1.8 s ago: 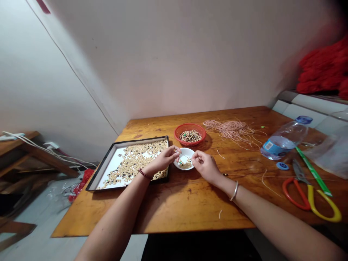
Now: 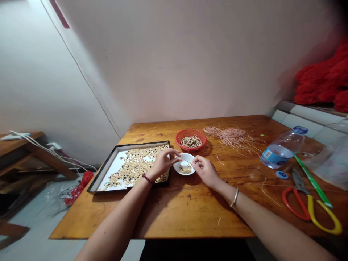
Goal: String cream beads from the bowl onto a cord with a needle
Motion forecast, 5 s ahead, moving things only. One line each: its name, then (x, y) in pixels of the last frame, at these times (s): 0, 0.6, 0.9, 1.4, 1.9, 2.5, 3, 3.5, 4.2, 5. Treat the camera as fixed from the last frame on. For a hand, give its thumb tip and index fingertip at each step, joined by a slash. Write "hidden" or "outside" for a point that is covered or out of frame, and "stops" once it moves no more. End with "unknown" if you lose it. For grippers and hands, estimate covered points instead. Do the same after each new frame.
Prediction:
left hand: (182, 159)/(180, 158) (182, 158)/(180, 158) (180, 156)/(180, 158) (184, 161)/(183, 164) (184, 163)/(183, 165) (162, 155)/(163, 156) (157, 160)/(159, 160) (159, 157)/(162, 157) (163, 154)/(165, 154) (182, 162)/(180, 157)
right hand: (191, 164)/(194, 167) (190, 163)/(192, 166) (190, 162)/(192, 165) (192, 156)/(190, 162) (186, 167)/(185, 168) (186, 166)/(187, 170) (190, 164)/(190, 167) (193, 160)/(191, 163) (189, 163)/(189, 167) (189, 163)/(191, 167)

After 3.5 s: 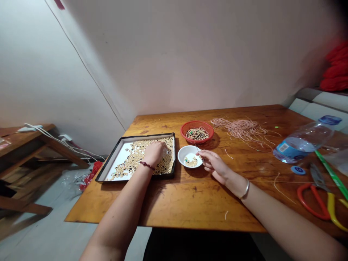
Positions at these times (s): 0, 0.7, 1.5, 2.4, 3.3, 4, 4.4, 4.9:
left hand: (164, 149)/(166, 150) (167, 146)/(169, 146) (187, 154)/(184, 150) (188, 156)/(186, 152) (190, 159)/(187, 156) (189, 157)/(189, 157) (165, 150)/(165, 150) (167, 151)/(166, 152)
right hand: (199, 153)/(197, 155) (195, 156)/(195, 160) (195, 156)/(197, 160) (198, 156)/(197, 160) (195, 158)/(195, 162) (192, 158)/(191, 162) (195, 157)/(195, 160) (197, 158)/(197, 160)

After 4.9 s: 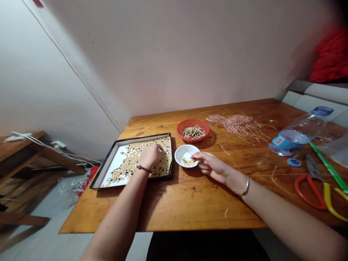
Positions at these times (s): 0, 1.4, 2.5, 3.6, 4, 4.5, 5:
left hand: (164, 152)/(163, 153) (185, 154)/(185, 155) (190, 155)/(189, 157) (164, 152)/(164, 153) (187, 156)/(187, 155) (188, 158)/(184, 153) (188, 160)/(186, 155)

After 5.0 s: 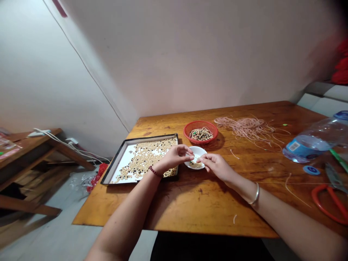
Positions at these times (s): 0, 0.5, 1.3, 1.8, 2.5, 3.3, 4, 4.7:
thin pink cord with beads: (198, 158) (199, 155) (206, 154) (206, 152) (206, 152) (209, 150) (204, 150) (199, 151)
left hand: (195, 160)/(192, 156) (196, 152)/(195, 155) (202, 161)/(206, 159) (201, 161)/(204, 157) (200, 162)/(202, 160) (193, 156)/(198, 154) (187, 144)/(183, 138) (194, 147)/(194, 149)
right hand: (198, 158)/(198, 165) (202, 152)/(196, 156) (206, 148)/(200, 152) (204, 148)/(199, 153) (204, 150)/(199, 153) (211, 144)/(210, 152) (204, 148)/(205, 154) (202, 150)/(203, 159)

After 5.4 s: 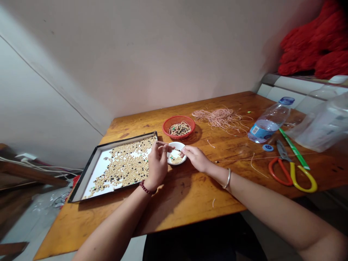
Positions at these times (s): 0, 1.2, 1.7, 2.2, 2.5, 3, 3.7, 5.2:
thin pink cord with beads: (174, 148) (175, 149) (174, 149) (176, 148) (180, 149) (189, 153) (187, 149) (184, 148)
left hand: (168, 145)/(168, 147) (173, 148)/(174, 150) (170, 146)/(170, 149) (165, 144)/(165, 146) (164, 143)/(164, 146) (168, 146)/(167, 147) (180, 153)/(179, 152) (182, 154)/(179, 155)
right hand: (182, 148)/(181, 157) (182, 149)/(177, 154) (179, 152)/(179, 156) (181, 150)/(184, 159) (190, 154)/(191, 161) (188, 141)/(189, 155) (187, 144)/(185, 149) (181, 148)/(181, 150)

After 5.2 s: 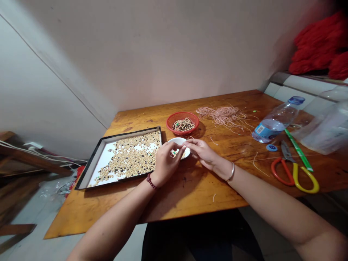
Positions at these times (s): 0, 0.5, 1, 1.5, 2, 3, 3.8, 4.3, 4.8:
thin pink cord with beads: (188, 144) (186, 149) (183, 145) (184, 147) (184, 147) (181, 148) (185, 148) (184, 148) (182, 148)
left hand: (185, 149)/(182, 150) (152, 151)/(151, 152) (176, 144)/(175, 144) (179, 147)/(178, 146) (179, 146)/(179, 146) (181, 148)/(180, 149) (155, 148)/(156, 151) (177, 145)/(176, 145) (179, 151)/(177, 146)
right hand: (185, 143)/(184, 145) (183, 147)/(184, 149) (182, 146)/(184, 149) (182, 148)/(184, 151) (182, 148)/(185, 151) (180, 147)/(183, 155) (185, 146)/(186, 148) (182, 147)/(183, 152) (181, 149)/(181, 154)

